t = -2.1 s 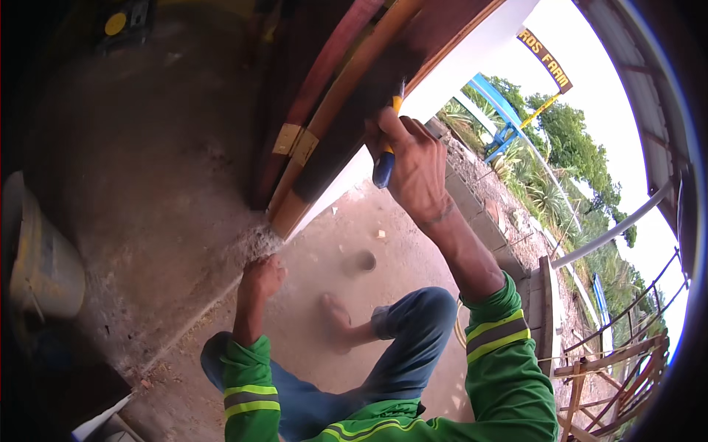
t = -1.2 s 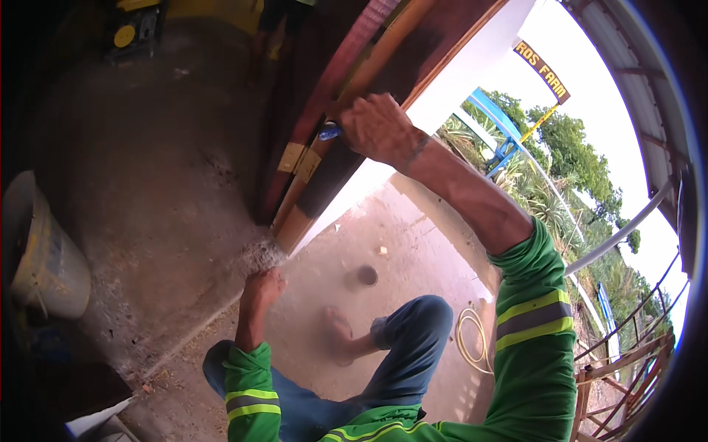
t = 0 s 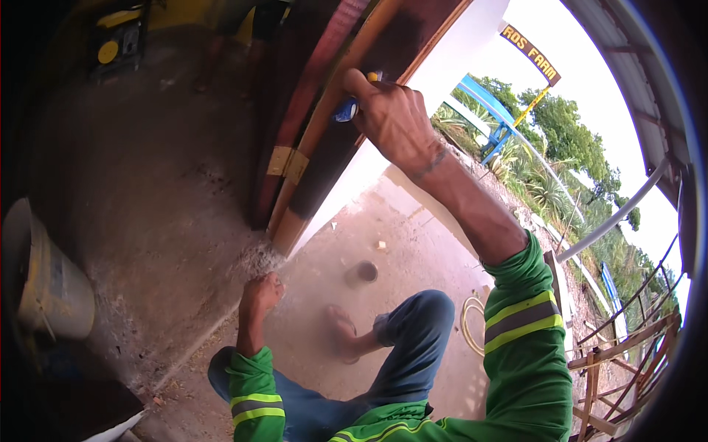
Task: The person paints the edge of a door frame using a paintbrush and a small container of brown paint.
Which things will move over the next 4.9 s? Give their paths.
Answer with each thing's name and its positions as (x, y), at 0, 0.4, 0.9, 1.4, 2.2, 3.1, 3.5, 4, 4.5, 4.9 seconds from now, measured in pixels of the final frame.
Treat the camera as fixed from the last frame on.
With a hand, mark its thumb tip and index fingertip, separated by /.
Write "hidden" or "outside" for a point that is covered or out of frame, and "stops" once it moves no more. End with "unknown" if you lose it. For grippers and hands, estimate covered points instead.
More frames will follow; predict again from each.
paintbrush with yellow and blue handle: (373, 81) (425, 28) (403, 62) (376, 63) (313, 177) (334, 206) (425, 222) (319, 202) (314, 215) (394, 258)
left hand: (283, 286)/(275, 278) (284, 286)/(275, 280) (288, 285)/(279, 279) (290, 286)/(281, 279) (282, 285)/(273, 280) (284, 291)/(275, 284) (330, 299)/(325, 302) (328, 299)/(320, 295) (317, 304)/(308, 296) (313, 309)/(304, 299)
right hand: (353, 97)/(355, 88) (408, 49)/(405, 37) (394, 82)/(388, 71) (378, 80)/(367, 69) (313, 185)/(306, 178) (334, 222)/(333, 210) (426, 241)/(426, 230) (313, 227)/(311, 209) (310, 242)/(305, 225) (400, 261)/(396, 261)

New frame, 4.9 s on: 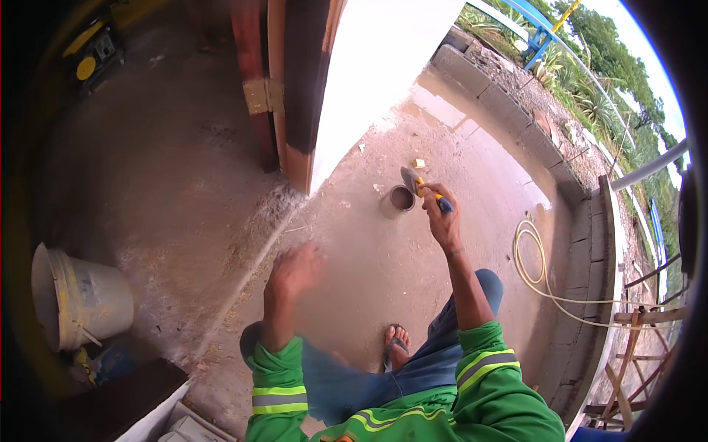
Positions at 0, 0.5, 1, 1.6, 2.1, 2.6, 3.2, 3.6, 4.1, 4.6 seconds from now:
paintbrush with yellow and blue handle: (420, 186) (408, 194) (410, 190) (425, 216) (453, 211) (465, 166) (303, 46) (304, 33) (311, 26) (309, 24)
left hand: (326, 259)/(317, 247) (301, 287)/(291, 274) (302, 291)/(290, 279) (310, 276)/(297, 264) (300, 261)/(295, 249) (326, 221)/(307, 228) (280, 234)/(265, 228) stops
right hand: (427, 190)/(424, 190) (412, 190)/(413, 193) (414, 190)/(415, 190) (441, 221)/(431, 217) (467, 209)/(460, 215) (457, 213)/(476, 186) (273, 108)/(289, 60) (262, 87)/(290, 45) (262, 74)/(291, 36) (262, 71)/(293, 34)

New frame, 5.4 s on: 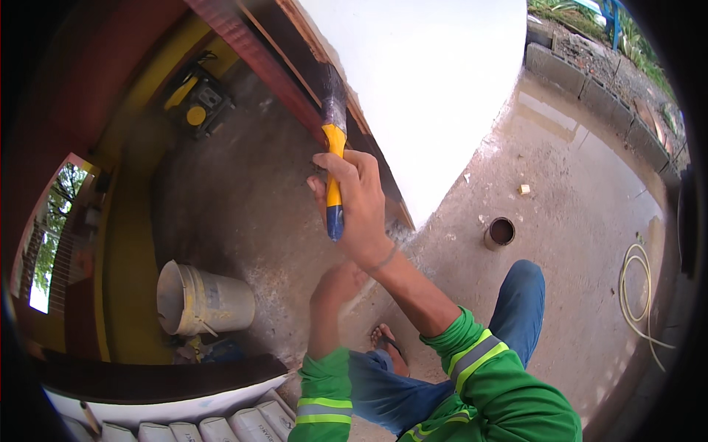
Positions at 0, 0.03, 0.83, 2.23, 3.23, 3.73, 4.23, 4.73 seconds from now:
paintbrush with yellow and blue handle: (334, 139) (334, 139) (344, 153) (358, 169) (337, 147) (348, 161) (360, 175) (350, 188)
left hand: (365, 274)/(358, 266) (365, 274)/(358, 266) (364, 278)/(362, 261) (361, 276)/(356, 267) (364, 272)/(359, 262) (367, 271)/(358, 265) (363, 273)/(357, 266) (361, 264)/(354, 249)
right hand: (315, 181)/(322, 158) (315, 181)/(323, 158) (324, 193)/(333, 170) (338, 203)/(348, 184) (320, 185)/(326, 164) (328, 197)/(336, 174) (344, 208)/(353, 189) (335, 232)/(335, 212)

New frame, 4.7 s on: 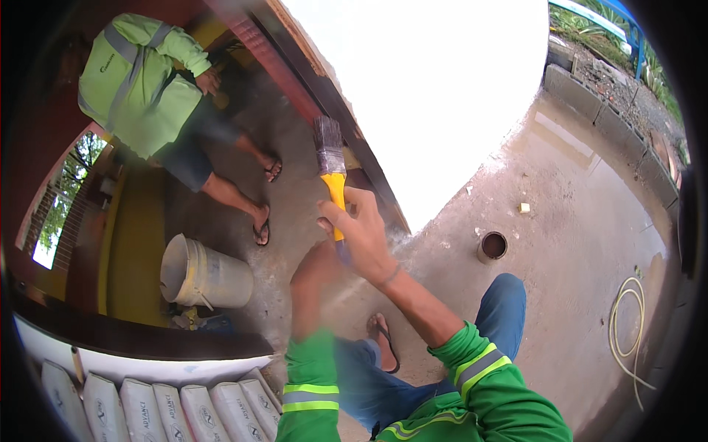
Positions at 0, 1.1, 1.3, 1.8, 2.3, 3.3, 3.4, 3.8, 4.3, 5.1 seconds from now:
paintbrush with yellow and blue handle: (334, 186) (327, 158) (331, 164) (342, 177) (349, 184) (335, 196) (328, 180) (337, 172) (356, 189) (423, 264)
left hand: (343, 259)/(340, 245) (355, 248)/(353, 237) (354, 247)/(352, 237) (340, 237)/(346, 226) (338, 247)/(341, 242) (343, 256)/(338, 249) (344, 255)/(340, 248) (345, 256)/(344, 249) (346, 259)/(345, 246) (366, 245)/(357, 246)
right hand: (317, 224)/(317, 205) (307, 196)/(314, 177) (312, 200)/(318, 182) (322, 209)/(329, 191) (330, 213)/(337, 197) (321, 231)/(325, 216) (313, 219)/(317, 203) (318, 205)/(324, 190) (339, 219)/(344, 205) (422, 287)/(423, 272)

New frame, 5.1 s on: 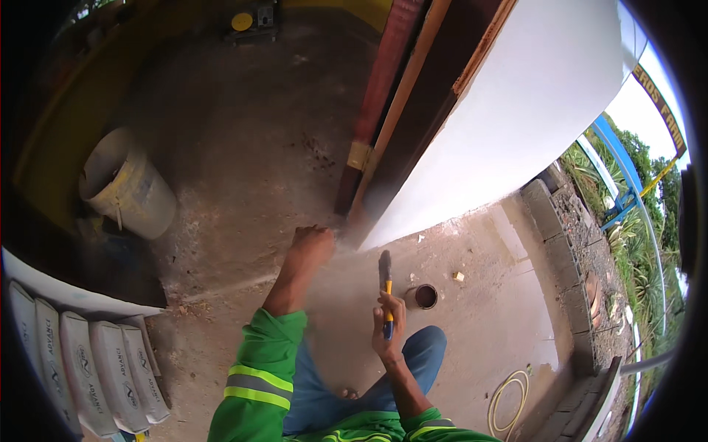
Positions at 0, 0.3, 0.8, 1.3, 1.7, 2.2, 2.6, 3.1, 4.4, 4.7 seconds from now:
paintbrush with yellow and blue handle: (387, 290) (409, 203) (396, 132) (405, 292) (450, 290) (434, 290) (444, 297) (435, 313) (466, 302) (491, 276)
left hand: (337, 246)/(325, 241) (350, 252)/(337, 246) (342, 249)/(328, 246) (332, 249)/(317, 250) (403, 317)/(388, 313) (419, 330)/(405, 325) (407, 317)/(393, 314) (419, 330)/(405, 324) (395, 304)/(377, 301) (354, 273)/(344, 274)
right hand: (377, 309)/(384, 296) (391, 243)/(395, 219) (388, 182)/(384, 166) (404, 304)/(406, 297) (455, 290)/(456, 292) (436, 291)/(438, 292) (447, 299)/(448, 298) (443, 320)/(441, 316) (483, 317)/(473, 306) (505, 300)/(498, 284)

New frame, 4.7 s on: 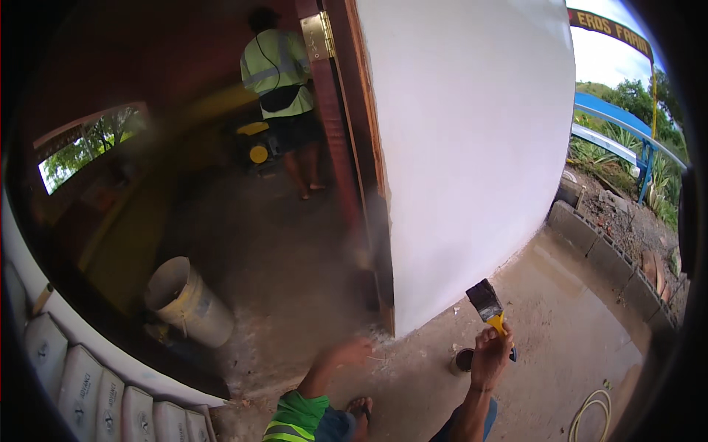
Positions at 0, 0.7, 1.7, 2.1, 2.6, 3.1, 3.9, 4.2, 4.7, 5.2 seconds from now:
paintbrush with yellow and blue handle: (496, 320) (317, 108) (327, 76) (329, 77) (326, 75) (333, 89) (337, 104) (341, 113) (311, 73) (320, 64)
left hand: (380, 351)/(374, 355) (300, 370)/(299, 370) (302, 366)/(302, 368) (305, 368)/(306, 370) (296, 368)/(297, 370) (306, 371)/(306, 375) (304, 371)/(304, 376) stops
right hand: (516, 336)/(506, 325) (302, 155)/(296, 129) (308, 113)/(309, 99) (310, 106)/(315, 98) (308, 102)/(314, 92) (313, 112)/(320, 104) (315, 128)/(325, 123) (318, 138)/(326, 133) (296, 110)/(295, 96) (306, 96)/(305, 84)

